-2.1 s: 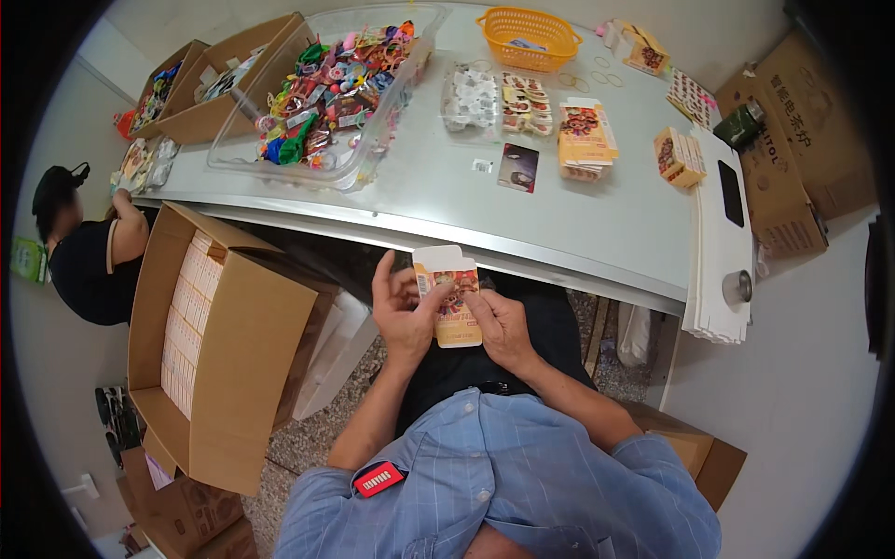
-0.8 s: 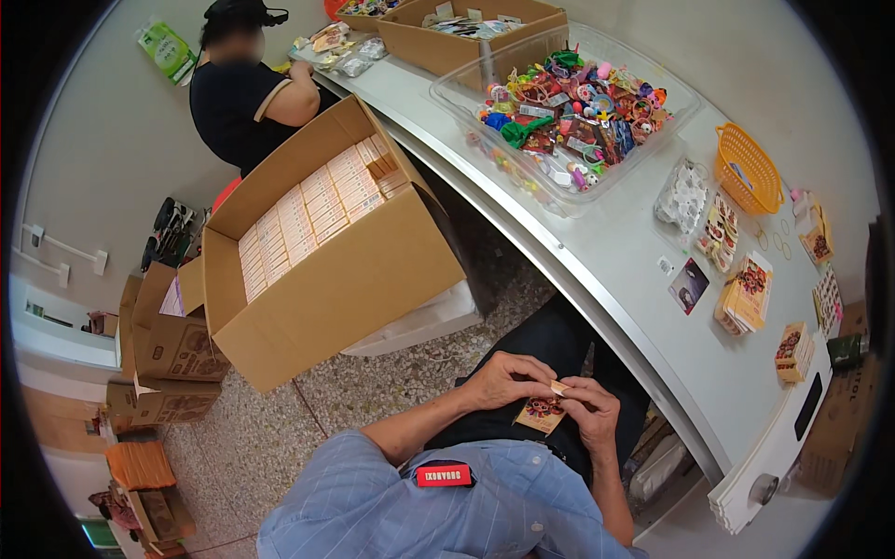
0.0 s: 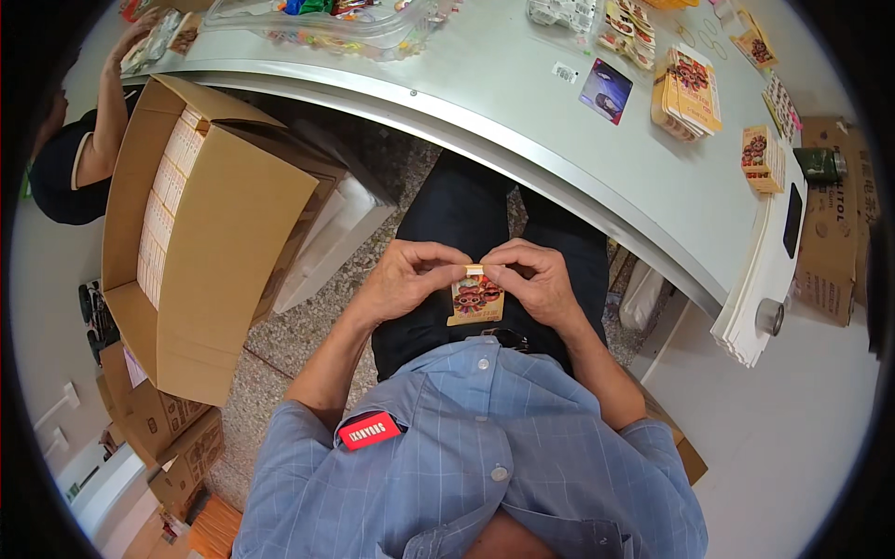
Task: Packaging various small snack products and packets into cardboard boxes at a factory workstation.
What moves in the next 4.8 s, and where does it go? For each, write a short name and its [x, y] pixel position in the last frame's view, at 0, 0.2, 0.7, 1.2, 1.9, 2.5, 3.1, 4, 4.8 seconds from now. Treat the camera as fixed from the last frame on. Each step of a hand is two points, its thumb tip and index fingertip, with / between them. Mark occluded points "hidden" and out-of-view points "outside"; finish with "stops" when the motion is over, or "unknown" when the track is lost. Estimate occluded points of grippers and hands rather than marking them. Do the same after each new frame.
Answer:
small orange printed carton: [475, 295] [475, 294] [479, 285] [491, 238] [470, 243] [497, 251] [493, 237] [499, 235] [492, 225]
dark purple picture card: [606, 91] [606, 91] [606, 91] [606, 91] [595, 110] [540, 220] hidden hidden hidden
small cartoon sticker: hidden hidden hidden hidden hidden hidden hidden [633, 24] [661, 16]
left hand: [461, 270]/[467, 267] [459, 274]/[466, 268] [462, 289]/[468, 275] [464, 265]/[445, 194] [446, 249]/[443, 214] [467, 251]/[473, 216] [469, 241]/[470, 205] [476, 239]/[474, 210] [468, 233]/[463, 199]
right hand: [492, 273]/[485, 267] [494, 273]/[486, 266] [507, 277]/[497, 251] [512, 268]/[532, 182] [558, 161]/[598, 112] [561, 230]/[563, 202] [616, 174]/[624, 138] [640, 20]/[650, 23] [669, 22]/[667, 18]

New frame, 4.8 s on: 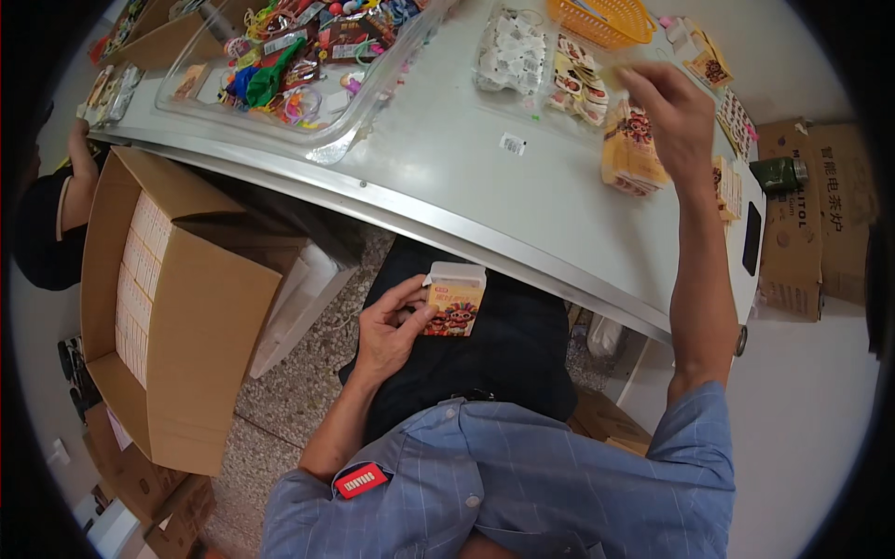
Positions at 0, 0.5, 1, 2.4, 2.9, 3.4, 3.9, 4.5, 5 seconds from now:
small orange printed carton: [453, 300] [474, 304] [456, 299] [462, 285] [464, 244] [451, 221] [453, 192] [436, 191] [436, 211]
small cartoon sticker: [617, 74] [477, 285] hidden hidden hidden hidden hidden hidden hidden
small white packet: hidden hidden hidden hidden hidden [541, 81] [561, 72] hidden hidden
left hand: [431, 310]/[424, 277] [452, 317]/[450, 281] [437, 313]/[428, 276] [440, 298]/[432, 257] [433, 263]/[419, 219] [422, 244]/[404, 199] [423, 216]/[408, 172] [414, 220]/[398, 176] [417, 239]/[403, 197]
right hand: [625, 81]/[623, 74] [504, 295]/[497, 284] [548, 188]/[548, 164] [500, 282]/[485, 275] [546, 67]/[547, 49] [548, 86]/[554, 78] [565, 63]/[569, 67] [446, 102]/[425, 69] [389, 98]/[374, 95]

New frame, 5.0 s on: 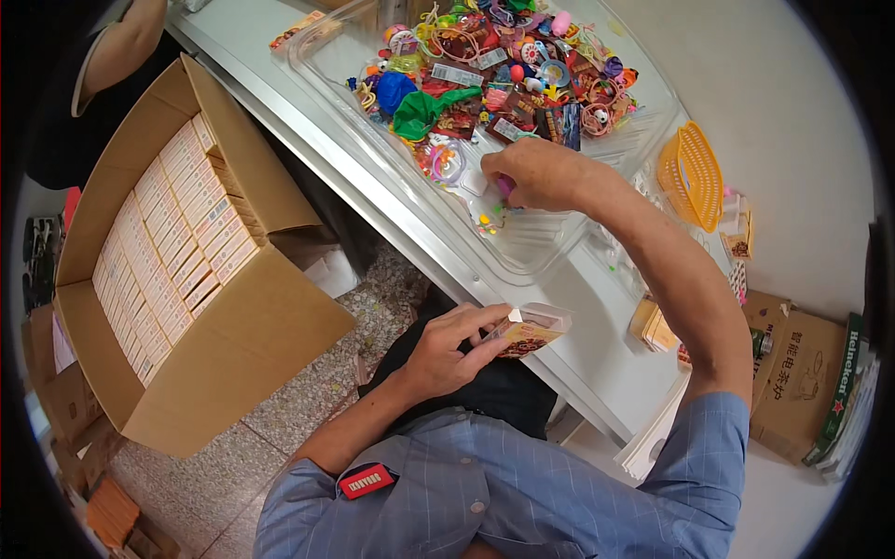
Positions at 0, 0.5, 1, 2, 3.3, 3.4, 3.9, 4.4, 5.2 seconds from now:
small orange printed carton: [529, 331] [512, 323] [523, 366] [525, 400] [464, 398] [463, 395] [455, 392] [456, 392] [457, 400]
small purple toy: [503, 184] [560, 179] [547, 360] hidden hidden hidden hidden hidden hidden
left hand: [503, 343]/[507, 308] [482, 335]/[480, 295] [500, 370]/[511, 345] [492, 396]/[505, 391] [454, 381]/[454, 379] [453, 381]/[454, 378] [447, 373]/[452, 363] [453, 382]/[455, 367] [457, 385]/[458, 377]
right hand: [515, 195]/[502, 181] [561, 207]/[545, 170] [558, 371]/[548, 355] [523, 410]/[524, 395] [484, 383]/[471, 374] [480, 381]/[468, 374] [473, 379]/[464, 364] [475, 378]/[468, 367] [475, 384]/[469, 376]

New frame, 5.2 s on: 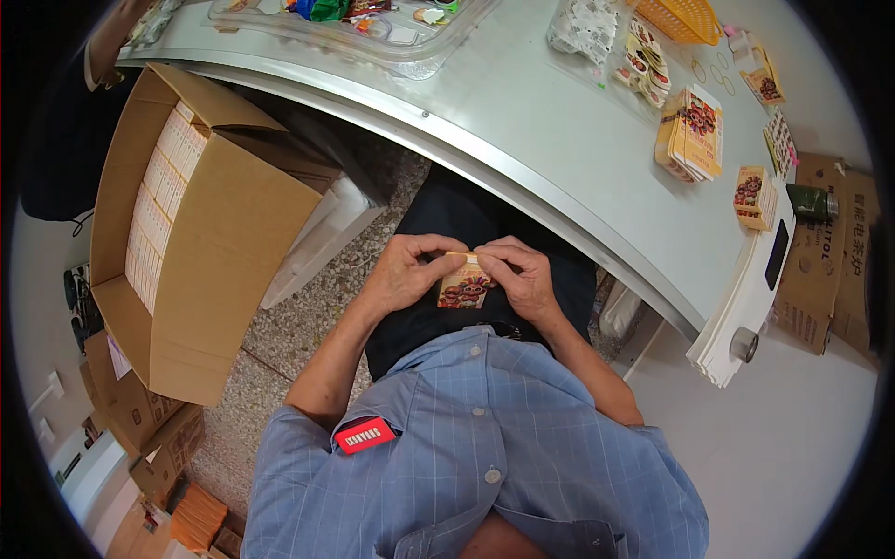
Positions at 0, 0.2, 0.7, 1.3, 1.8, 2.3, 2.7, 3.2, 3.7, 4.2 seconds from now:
small orange printed carton: [464, 282] [465, 285] [464, 289] [454, 269] [769, 201] [757, 191] [749, 184] stops
small orange printed carton: [695, 130] [695, 130] [695, 130] [695, 130] [695, 130] [695, 130] [695, 130] [712, 131] [532, 247] [474, 247]
left hand: [459, 262]/[462, 255] [460, 259]/[465, 256] [459, 276]/[466, 263] [427, 256]/[431, 241] [514, 235]/[519, 213] [491, 242]/[492, 228] unknown
right hand: [485, 261]/[477, 253] [488, 259]/[479, 255] [487, 271]/[479, 262] [480, 289]/[489, 239] [766, 228]/[776, 231] [741, 155]/[745, 165] [719, 140]/[713, 160] [726, 149]/[718, 155] [564, 252]/[552, 257] [487, 266]/[480, 266]

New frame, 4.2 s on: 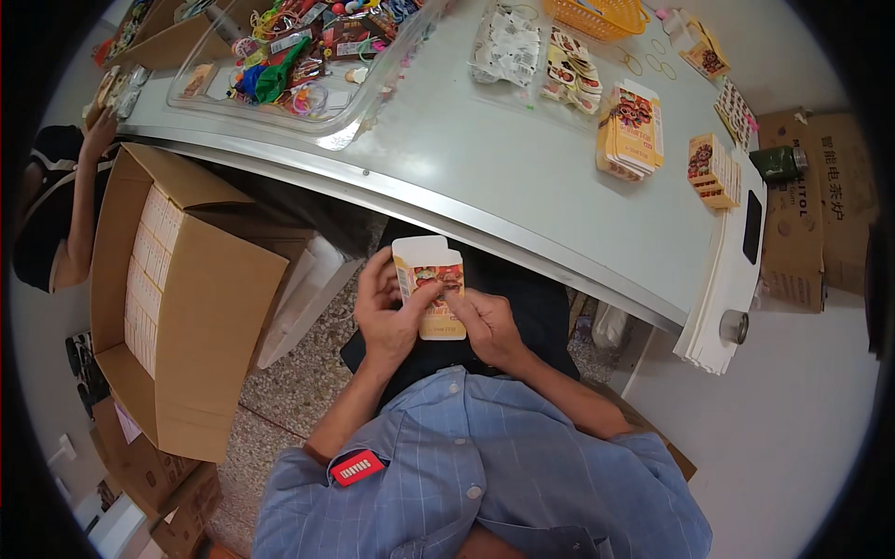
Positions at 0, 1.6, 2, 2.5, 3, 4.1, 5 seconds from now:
small orange printed carton: [432, 288] [429, 326] [428, 319] [436, 311] [379, 289] [448, 157] [451, 156]
stack of picture cards: [585, 4] [585, 4] [585, 4] [585, 4] [585, 4] [578, 17] outside
left hand: [437, 288]/[404, 253] [411, 300]/[414, 292] [411, 298]/[413, 289] [410, 313]/[410, 300] [347, 282]/[334, 255] [425, 151]/[410, 135] [428, 154]/[409, 136]
right hand: [450, 304]/[445, 304] [433, 297]/[427, 292] [436, 296]/[428, 288] [441, 319]/[427, 300] [420, 327]/[401, 316] [582, 34]/[588, 8] outside

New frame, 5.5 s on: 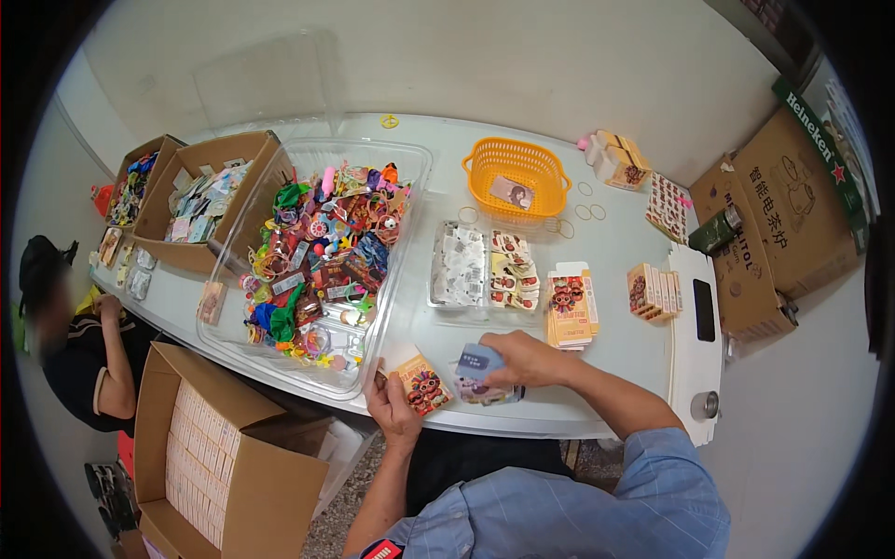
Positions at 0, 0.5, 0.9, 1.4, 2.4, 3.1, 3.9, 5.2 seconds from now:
small orange printed carton: [420, 382] [418, 383] [425, 384] [423, 377] [442, 470] [447, 485] stops
brown picture card: [512, 191] [512, 191] [507, 191] [524, 162] [484, 437] [448, 465] hidden hidden
left hand: [391, 377]/[380, 358] [395, 379]/[381, 360] [403, 383]/[388, 362] [404, 379]/[389, 359] [436, 474]/[424, 455] [440, 485]/[429, 467] [440, 483]/[424, 463] [445, 486]/[430, 467]
right hand: [487, 379]/[480, 349] [504, 241]/[506, 212] [515, 208]/[518, 189] [525, 167]/[526, 163] [488, 432]/[485, 405] [463, 454]/[462, 446] [541, 276]/[542, 262] [471, 464]/[473, 460]

